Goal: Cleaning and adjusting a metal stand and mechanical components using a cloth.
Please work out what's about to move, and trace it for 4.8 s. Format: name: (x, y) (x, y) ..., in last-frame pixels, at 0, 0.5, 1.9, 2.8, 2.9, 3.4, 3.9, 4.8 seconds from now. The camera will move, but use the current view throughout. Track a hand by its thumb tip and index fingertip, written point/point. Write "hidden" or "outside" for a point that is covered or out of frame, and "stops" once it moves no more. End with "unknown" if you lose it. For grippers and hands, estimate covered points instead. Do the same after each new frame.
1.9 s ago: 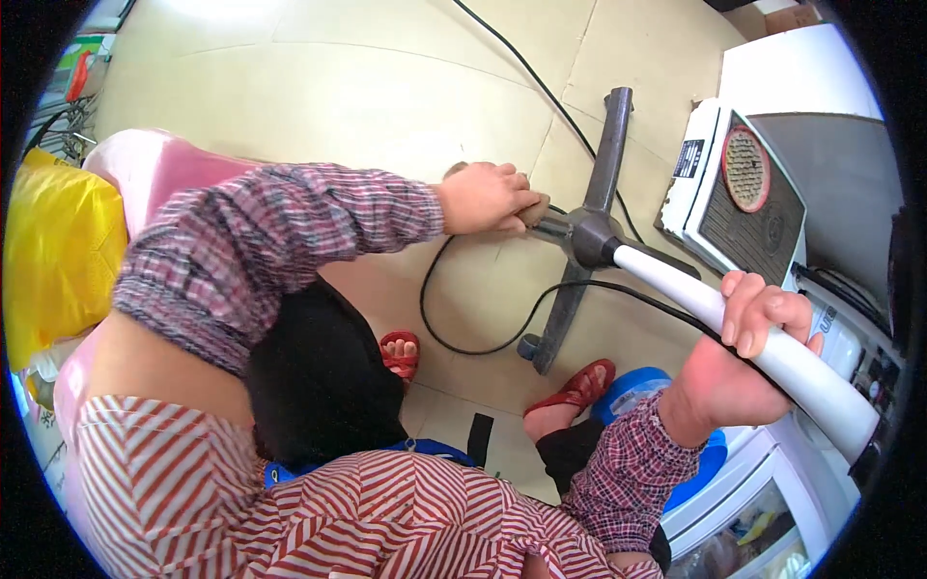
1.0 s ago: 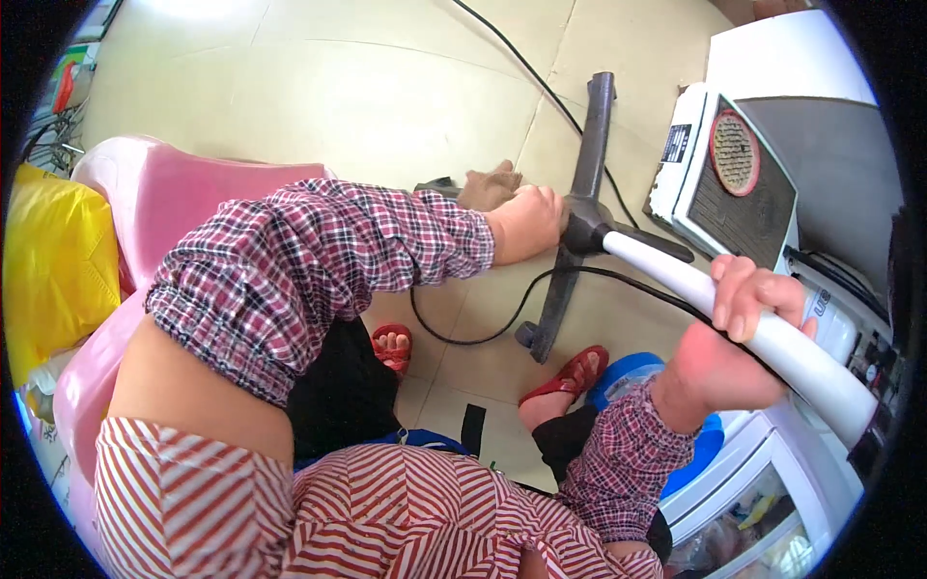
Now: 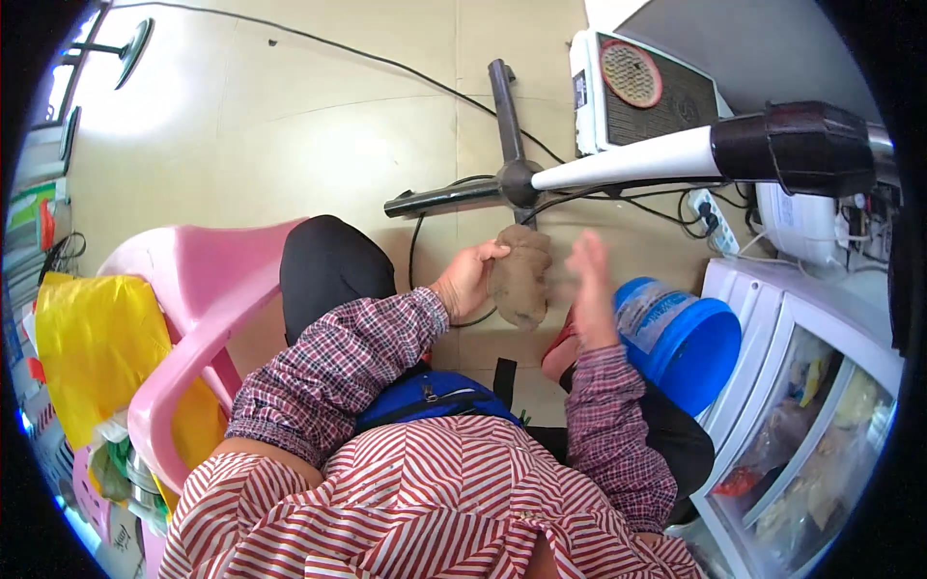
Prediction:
brown cleaning cloth: (521, 275) (577, 229) (545, 185) (530, 243) (531, 258) (542, 229) (516, 225) (516, 292)
fan stand with white pole and black cross base: (616, 164) (616, 164) (551, 122) (547, 113) (551, 116) (566, 121) (585, 136) (611, 159)
black power cord: (565, 198) (565, 198) (593, 172) (607, 178) (610, 179) (615, 182) (612, 182) (588, 180)
left hand: (511, 250)/(530, 243) (532, 235)/(521, 207) (528, 182)/(526, 164) (536, 186)/(532, 166) (539, 184)/(535, 165) (548, 184)/(542, 164) (549, 190)/(536, 169) (560, 190)/(547, 169)
right hand: (584, 246)/(584, 237) (568, 237)/(585, 229) (551, 194)/(553, 185) (519, 258)/(540, 244) (520, 274)/(542, 259) (527, 251)/(554, 232) (524, 247)/(526, 226) (521, 306)/(523, 298)

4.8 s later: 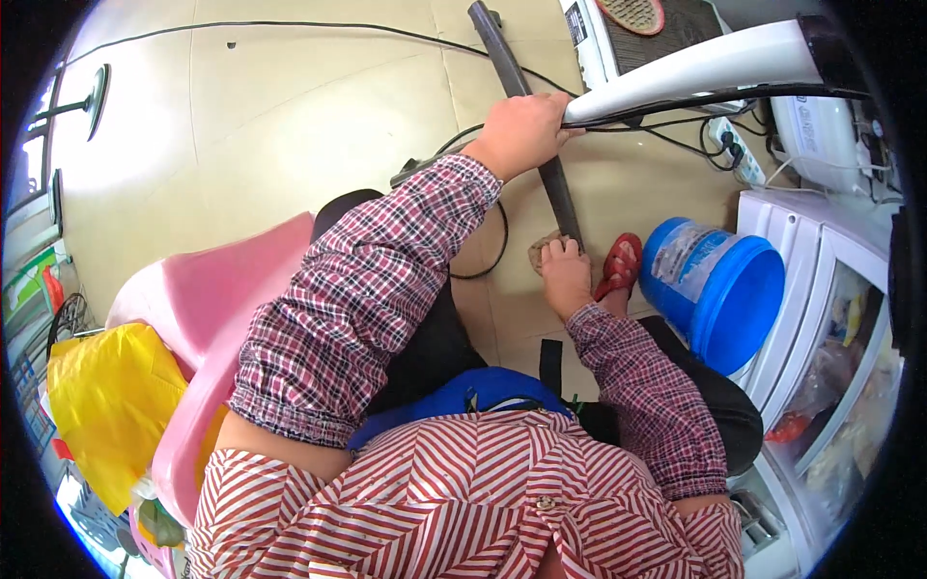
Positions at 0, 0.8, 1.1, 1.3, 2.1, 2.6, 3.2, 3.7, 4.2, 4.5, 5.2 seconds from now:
brown cleaning cloth: (543, 252) (550, 250) (546, 184) (502, 172) (508, 150) (502, 166) (440, 180) (525, 165) (664, 187) (728, 209) (742, 175)
fan stand with white pole and black cross base: (630, 91) (624, 88) (638, 91) (631, 86) (621, 94) (616, 92) (604, 93) (609, 90) (616, 92) (632, 87) (628, 83)
black power cord: (616, 116) (598, 115) (608, 110) (616, 114) (453, 194) (503, 212) (501, 199) (627, 158) (613, 132) (616, 127) (590, 119)
left hand: (576, 134)/(557, 113) (557, 133)/(554, 101) (571, 131)/(572, 74) (588, 130)/(579, 98) (563, 222)/(551, 198) (611, 188)/(572, 90) (599, 165)/(566, 77) (598, 171)/(567, 82) (572, 151)/(525, 68) (568, 149)/(547, 90) (540, 135)/(548, 115)
right hand: (551, 266)/(551, 257) (548, 273)/(557, 252) (535, 179)/(549, 168) (502, 159)/(527, 159) (493, 162)/(512, 154) (494, 169)/(534, 153) (437, 160)/(443, 154) (538, 164)/(548, 161) (706, 175)/(683, 157) (788, 216)/(775, 196) (791, 185)/(762, 136)

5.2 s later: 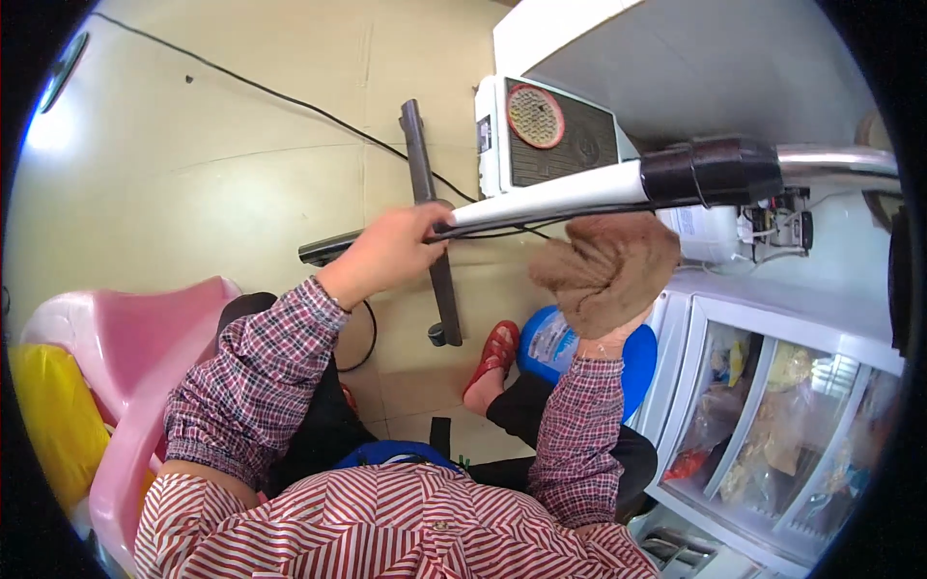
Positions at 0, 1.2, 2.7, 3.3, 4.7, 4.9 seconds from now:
brown cleaning cloth: (611, 269) (440, 219) (403, 219) (303, 259) hidden (467, 276)
fan stand with white pole and black cross base: (521, 204) (496, 206) (496, 206) (496, 206) (490, 207) (514, 204)
black power cord: (485, 229) (553, 384) (546, 347) (542, 334) (476, 229) (505, 216)
left hand: (443, 240)/(452, 223) (481, 395)/(477, 386) (471, 364)/(472, 341) (467, 354)/(466, 334) (425, 241)/(427, 198) (475, 228)/(470, 175)
right hand: (655, 272)/(633, 236) (447, 227)/(460, 207) (421, 221)/(416, 207) (323, 258)/(304, 249) (408, 278)/(399, 252) (464, 282)/(475, 255)

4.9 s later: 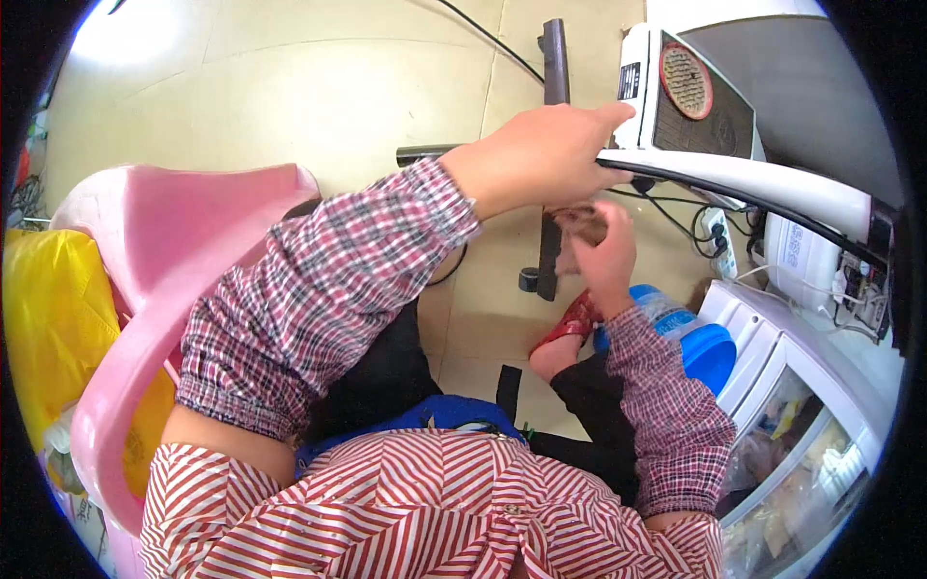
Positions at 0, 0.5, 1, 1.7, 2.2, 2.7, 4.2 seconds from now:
brown cleaning cloth: (578, 227) (550, 230) (598, 271) (602, 218) (585, 171) (662, 183) (661, 238)
fan stand with white pole and black cross base: (681, 165) (685, 170) (692, 177) (722, 218) (676, 246) (692, 242) (649, 173)
black power cord: (659, 174) (670, 184) (671, 192) (675, 227) (642, 256) (661, 255) (598, 194)
left hand: (623, 177)/(626, 112) (639, 193)/(626, 154) (634, 194)/(624, 158) (637, 210)/(647, 176) (594, 236)/(608, 204) (597, 225)/(608, 200) (562, 190)/(578, 158)
right hand: (572, 233)/(593, 206) (526, 249)/(565, 235) (587, 284)/(606, 273) (587, 159)/(586, 161) (602, 191)/(601, 170) (659, 162)/(662, 154) (697, 184)/(657, 187)

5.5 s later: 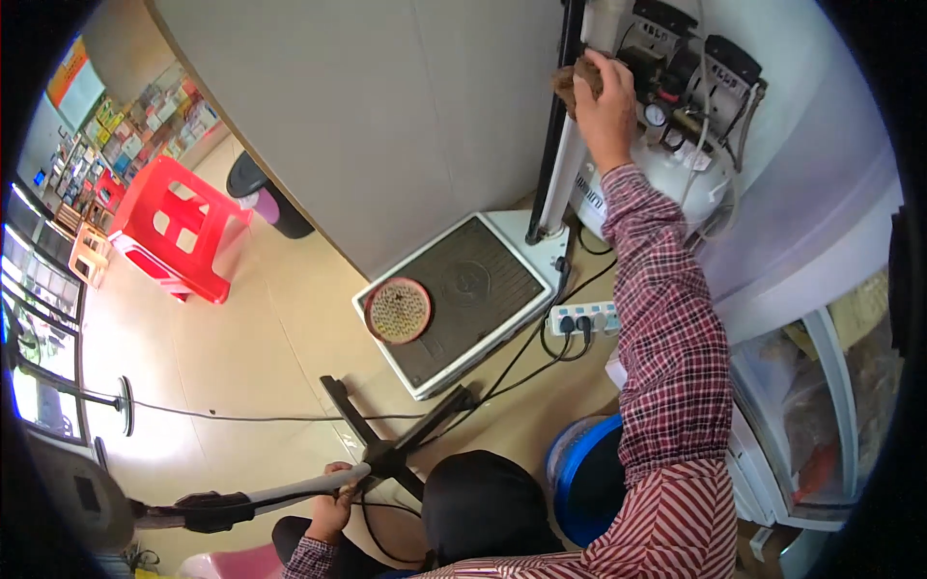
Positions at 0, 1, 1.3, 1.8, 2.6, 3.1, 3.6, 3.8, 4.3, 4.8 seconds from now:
brown cleaning cloth: (575, 83) (546, 249) (546, 263) (569, 259) (548, 252) (571, 258) (543, 267) (556, 284) (573, 337) (487, 264)
fan stand with white pole and black cross base: (304, 491) (311, 500) (317, 497) (316, 494) (313, 501) (318, 499) (315, 501) (315, 500) (315, 502) (322, 503)
black power cord: (297, 499) (352, 496) (358, 495) (353, 497) (358, 493) stops
right hand: (579, 77)/(591, 54) (549, 258)/(548, 245) (550, 271)/(545, 263) (573, 268)/(575, 257) (557, 260)/(555, 253) (576, 249)/(578, 241) (552, 271)/(540, 261) (565, 284)/(554, 278) (563, 321)/(560, 320) (487, 220)/(505, 200)

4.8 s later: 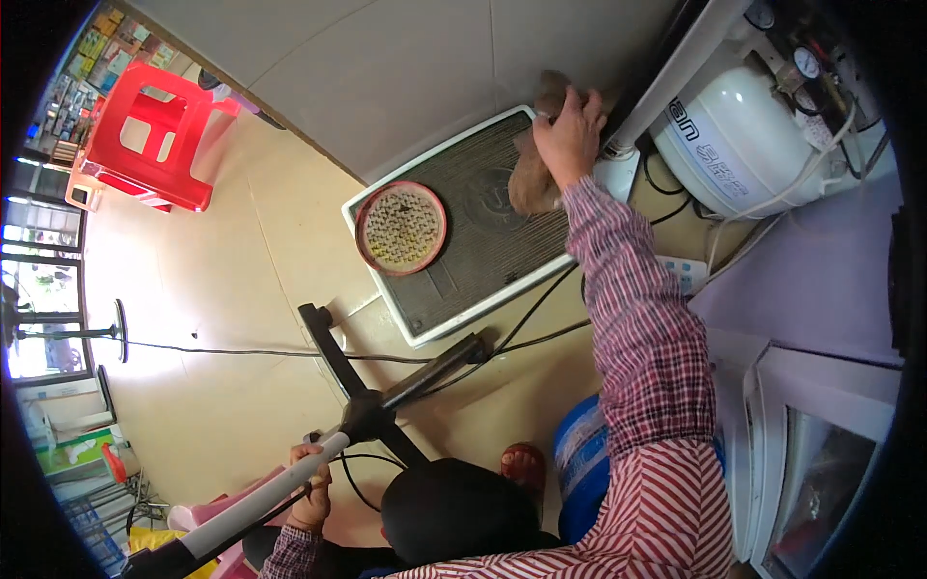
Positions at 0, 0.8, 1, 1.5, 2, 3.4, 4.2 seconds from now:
brown cleaning cloth: (533, 174) (536, 148) (532, 150) (543, 158) (567, 158) (601, 176) (607, 175)
black power cord: (338, 459) (302, 504) (299, 505) (296, 495) stops
right hand: (542, 114)/(570, 94) (541, 123)/(553, 113) (537, 118)/(546, 110) (537, 138)/(564, 139) (570, 156)/(576, 154) (621, 140)/(628, 139) (616, 146)/(631, 154)

